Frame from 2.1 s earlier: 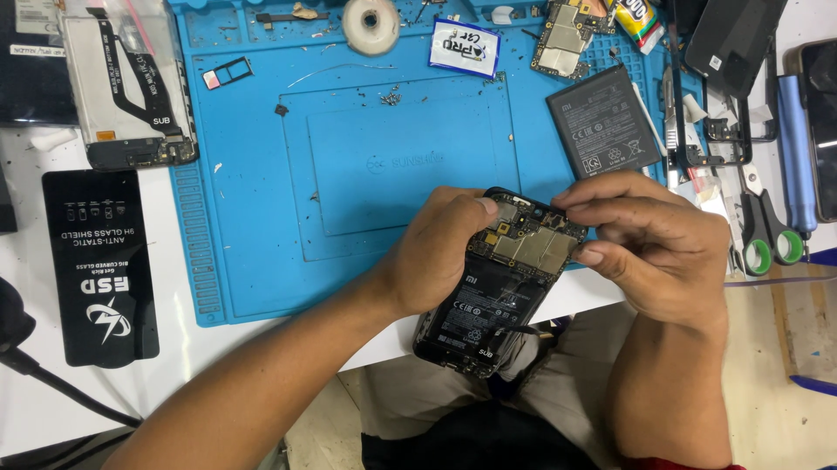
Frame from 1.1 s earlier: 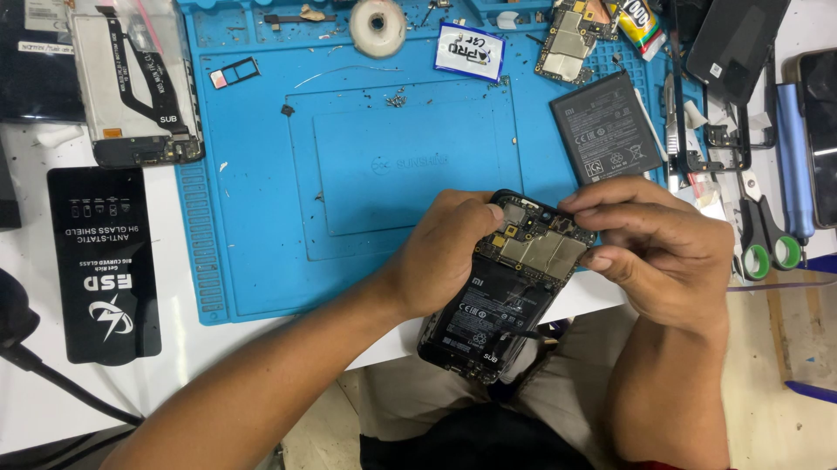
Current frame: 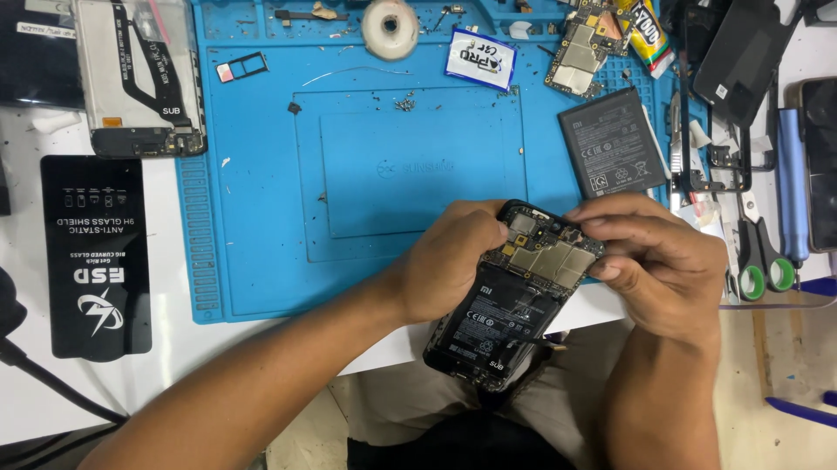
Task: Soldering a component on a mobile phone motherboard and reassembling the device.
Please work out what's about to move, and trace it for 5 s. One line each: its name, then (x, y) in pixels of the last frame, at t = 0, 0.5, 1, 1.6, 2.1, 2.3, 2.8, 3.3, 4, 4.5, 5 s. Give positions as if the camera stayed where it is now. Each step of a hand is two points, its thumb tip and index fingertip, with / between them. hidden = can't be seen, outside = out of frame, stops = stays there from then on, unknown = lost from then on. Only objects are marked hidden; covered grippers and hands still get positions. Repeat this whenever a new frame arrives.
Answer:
opened black smartphone: (510, 299) (507, 295) (510, 294) (492, 280) (503, 280) (503, 282) (503, 281) (500, 288) (507, 289) (511, 296) (517, 294)
phone motherboard with metal shields: (549, 258) (553, 256) (554, 256) (532, 216) (553, 223) (555, 225) (558, 228) (566, 240) (570, 242) (567, 253) (571, 255)
left hand: (504, 227)/(493, 251) (514, 226)/(498, 248) (506, 232)/(493, 249) (497, 188)/(527, 222) (500, 191)/(567, 244) (506, 195)/(574, 259) (504, 223)/(568, 267) (511, 227)/(573, 285) (515, 223)/(578, 284) (516, 232)/(584, 291) (519, 235)/(583, 283)
right hand: (594, 268)/(591, 231) (598, 272)/(598, 234) (595, 260)/(596, 230) (555, 233)/(567, 187) (577, 251)/(595, 189) (582, 254)/(599, 195) (583, 250)/(602, 197) (600, 267)/(616, 220) (605, 263)/(621, 218) (605, 274)/(620, 229) (609, 276)/(620, 231)

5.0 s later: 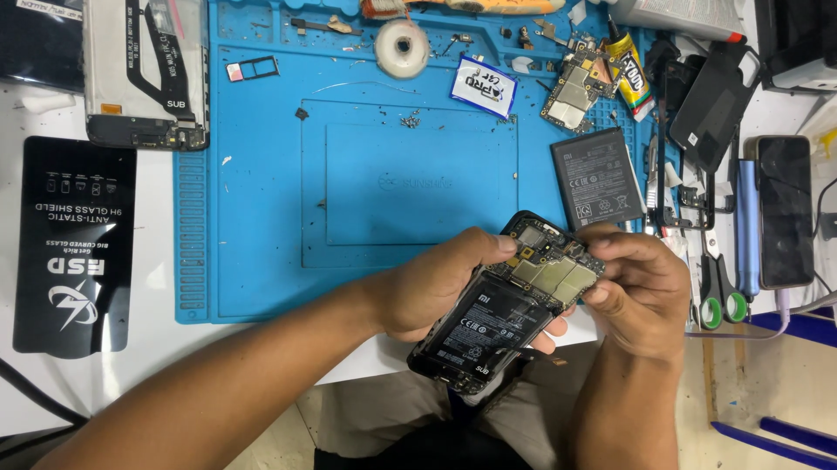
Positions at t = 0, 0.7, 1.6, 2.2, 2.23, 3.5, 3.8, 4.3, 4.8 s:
opened black smartphone: (502, 305) (501, 308) (503, 313) (502, 315) (503, 315) (500, 322) stops
phone motherboard with metal shields: (555, 272) (554, 276) (558, 284) (557, 286) (557, 286) (558, 294) stops
left hand: (509, 248)/(564, 299) (508, 248)/(562, 300) (515, 250)/(562, 306) (523, 245)/(556, 302) (522, 245)/(555, 301) (517, 258)/(567, 323) (521, 261)/(566, 322) (524, 264)/(570, 308) (521, 263)/(561, 319)
right hand: (589, 293)/(600, 252) (589, 297)/(598, 255) (591, 304)/(600, 265) (591, 309)/(598, 270) (591, 309)/(598, 270) (595, 312)/(601, 276) (596, 317)/(602, 281) stops

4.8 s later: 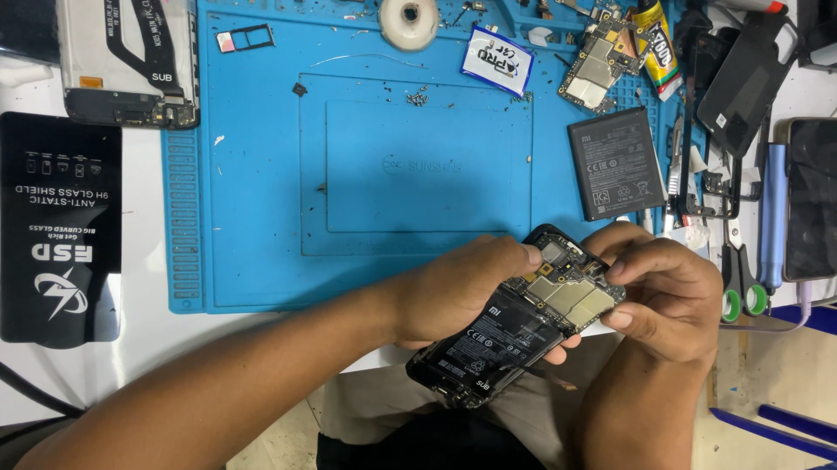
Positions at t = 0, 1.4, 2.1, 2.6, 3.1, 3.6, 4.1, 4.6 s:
opened black smartphone: (513, 319) (509, 322) (503, 325) (502, 328) (507, 329) (505, 330) (501, 333) (507, 320)
phone motherboard with metal shields: (572, 292) (566, 295) (563, 302) (562, 304) (567, 309) (563, 305) (561, 306) (558, 285)
left hand: (538, 255)/(578, 314) (535, 261)/(565, 323) (536, 263)/(564, 326) (536, 263)/(564, 323) (543, 263)/(569, 335) (537, 263)/(576, 319) (537, 262)/(581, 320) (536, 248)/(581, 297)
right hand: (611, 314)/(617, 277) (603, 318)/(608, 281) (601, 332)/(602, 287) (602, 331)/(603, 288) (604, 332)/(606, 292) (604, 334)/(604, 293) (597, 330)/(602, 289) (593, 300)/(605, 269)

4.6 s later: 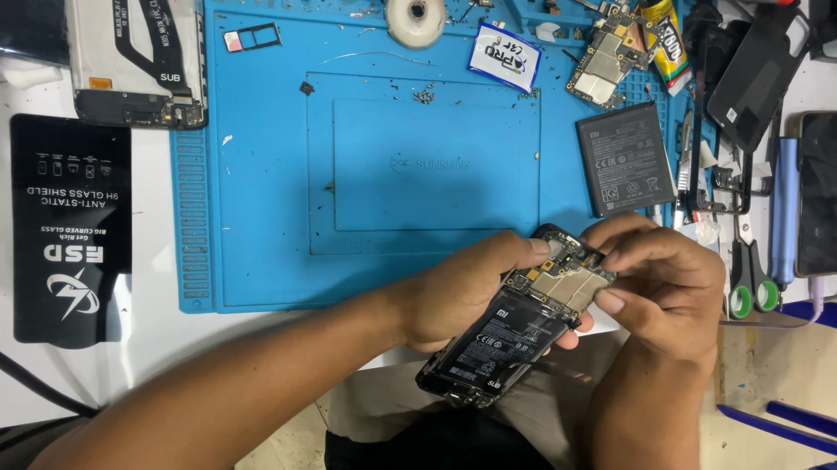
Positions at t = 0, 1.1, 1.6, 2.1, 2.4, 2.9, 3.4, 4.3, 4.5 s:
opened black smartphone: (515, 317) (558, 308) (540, 290) (531, 268) (535, 268) stops
phone motherboard with metal shields: (566, 282) (582, 265) (571, 243) (555, 214) (560, 220) (559, 225) stops
left hand: (544, 245)/(590, 294) (580, 281)/(579, 256) (545, 256)/(566, 227) (537, 254)/(552, 203) (558, 248)/(553, 207) (555, 248)/(551, 215) (565, 252)/(557, 220) (558, 259)/(557, 221) (552, 256)/(555, 221)
right hand: (602, 296)/(613, 265) (604, 278)/(619, 253) (640, 308)/(614, 219) (561, 271)/(605, 198) (555, 276)/(606, 206) (552, 278)/(602, 209) (537, 296)/(604, 202) (547, 285)/(573, 218) (547, 286)/(574, 221)

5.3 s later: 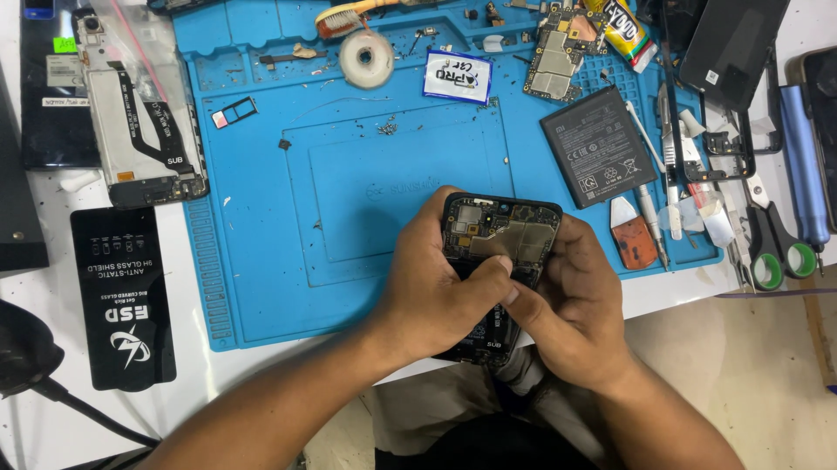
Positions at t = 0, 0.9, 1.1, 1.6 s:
right hand: (505, 287)/(525, 225) (532, 280)/(531, 223) (536, 275)/(537, 224) (539, 278)/(540, 228)

